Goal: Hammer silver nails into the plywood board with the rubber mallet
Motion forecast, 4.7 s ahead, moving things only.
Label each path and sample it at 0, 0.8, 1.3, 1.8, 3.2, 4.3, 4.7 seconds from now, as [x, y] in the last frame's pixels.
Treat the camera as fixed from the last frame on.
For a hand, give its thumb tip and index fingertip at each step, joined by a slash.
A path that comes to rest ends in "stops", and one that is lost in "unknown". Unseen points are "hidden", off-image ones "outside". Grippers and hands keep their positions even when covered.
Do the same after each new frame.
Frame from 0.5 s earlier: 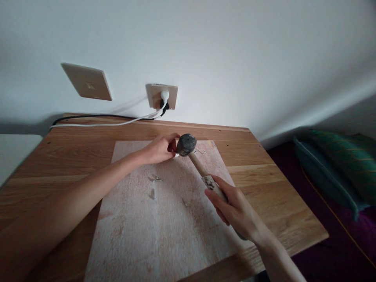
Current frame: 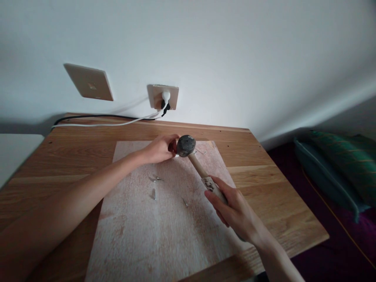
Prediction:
rubber mallet with pale handle: [203, 172] [204, 174] [208, 182] [213, 193] [213, 193] [205, 180] [194, 171]
silver nail: [157, 178] [157, 178] [157, 178] [157, 178] [167, 152] stops
left hand: [173, 153]/[181, 148] [173, 153]/[183, 146] [174, 155]/[186, 140] [159, 167]/[159, 168] [165, 152]/[169, 157] [166, 154]/[174, 150] [162, 154]/[169, 151]
right hand: [204, 190]/[200, 183] [205, 192]/[201, 186] [209, 201]/[205, 194] [216, 210]/[210, 202] [216, 210]/[210, 200] [207, 200]/[203, 190] [195, 189]/[193, 181]

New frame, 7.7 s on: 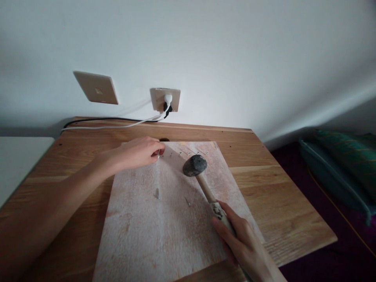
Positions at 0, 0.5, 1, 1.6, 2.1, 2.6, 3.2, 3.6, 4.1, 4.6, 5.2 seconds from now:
rubber mallet with pale handle: [210, 197] [210, 196] [211, 197] [210, 197] [191, 173] [190, 173] [190, 174] [189, 173] [192, 176] [194, 186] [194, 186]
silver nail: [158, 193] [158, 193] [158, 193] [158, 193] [158, 193] [158, 193] [158, 193] [158, 193] [158, 193] [159, 195] [155, 152]
left hand: [155, 154]/[159, 158] [160, 155]/[162, 161] [162, 155]/[167, 156] [159, 154]/[166, 153] [157, 155]/[166, 151] [157, 155]/[162, 153] [156, 155]/[166, 149] [157, 155]/[167, 148] [156, 155]/[167, 145] [149, 194]/[157, 199] [152, 151]/[158, 151]
right hand: [212, 215]/[210, 206] [212, 214]/[209, 207] [212, 214]/[208, 207] [213, 214]/[207, 206] [193, 191]/[190, 185] [190, 191]/[187, 184] [190, 191]/[187, 185] [189, 191]/[186, 187] [191, 194]/[188, 191] [196, 204]/[195, 192] [195, 203]/[192, 194]

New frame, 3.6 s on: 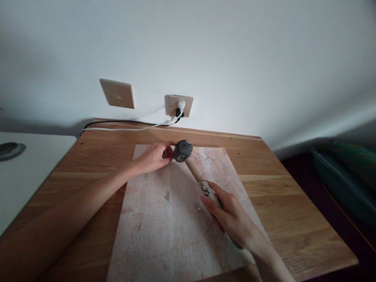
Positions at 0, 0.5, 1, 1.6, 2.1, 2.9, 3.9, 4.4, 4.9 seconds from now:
rubber mallet with pale handle: [200, 178] [202, 181] [203, 190] [204, 190] [203, 190] [191, 176] [205, 188] [220, 204] [220, 205]
silver nail: [169, 195] [169, 195] [169, 197] [166, 154] [167, 158] stops
silver nail: [197, 207] [197, 207] [197, 207] [197, 207] [197, 207] [197, 207] [197, 207] [176, 181] [158, 159]
left hand: [168, 158]/[178, 152] [167, 158]/[178, 149] [161, 195]/[168, 201] [164, 154]/[170, 154] [164, 157]/[166, 158] [161, 158]/[169, 147] [165, 163]/[164, 160] [201, 218]/[199, 220] [157, 159]/[159, 160]
right hand: [200, 195]/[196, 191] [202, 198]/[197, 196] [206, 208]/[204, 197] [205, 207]/[201, 199] [206, 208]/[202, 198] [192, 193]/[188, 185] [209, 207]/[205, 197] [224, 222]/[218, 209] [226, 223]/[220, 210]

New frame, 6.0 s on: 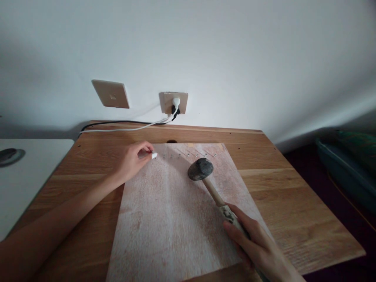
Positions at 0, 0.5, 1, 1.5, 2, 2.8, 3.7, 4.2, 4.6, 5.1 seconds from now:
rubber mallet with pale handle: [219, 201] [219, 200] [218, 200] [218, 200] [192, 176] [184, 173] [183, 175] [218, 192] [205, 204] [287, 188]
left hand: [154, 154]/[153, 154] [154, 156]/[155, 157] [154, 154]/[155, 156] [155, 156]/[156, 159] [152, 157]/[157, 154] [150, 157]/[155, 148] [149, 158]/[155, 146] [154, 158]/[155, 151] [148, 153]/[149, 147] [144, 169]/[140, 159]

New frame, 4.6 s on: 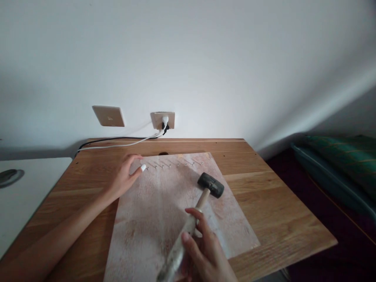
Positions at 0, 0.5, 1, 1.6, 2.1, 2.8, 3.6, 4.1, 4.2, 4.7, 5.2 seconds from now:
rubber mallet with pale handle: [197, 211] [264, 189] stops
pale plywood board: [175, 208] [178, 210] [233, 195] [260, 190] [254, 189] stops
left hand: [143, 165]/[144, 160] [139, 180]/[135, 172] [195, 175]/[193, 175] [195, 172]/[188, 180] [195, 178]/[186, 177] [193, 174]/[187, 175] [178, 161]/[181, 166] [189, 171]/[184, 168] [190, 174]/[184, 168] [191, 175]/[184, 170] [189, 169]/[185, 170]
right hand: [185, 228]/[184, 212] [206, 238]/[201, 222] [268, 218]/[260, 203] [261, 220]/[253, 215] [190, 219]/[181, 217] [188, 218]/[180, 219] stops

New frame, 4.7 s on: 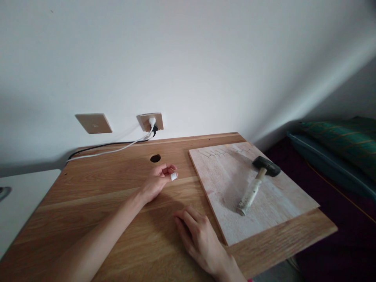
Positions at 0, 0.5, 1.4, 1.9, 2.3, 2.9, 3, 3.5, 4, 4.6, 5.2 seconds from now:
left hand: [180, 176]/[174, 171] [176, 170]/[175, 171] [177, 171]/[173, 167] [180, 177]/[174, 169] [181, 176]/[175, 170] [179, 172]/[175, 172] [181, 175]/[176, 170] [173, 166]/[174, 167] [175, 169]/[173, 167] [178, 175]/[175, 166] [174, 167]/[174, 167]

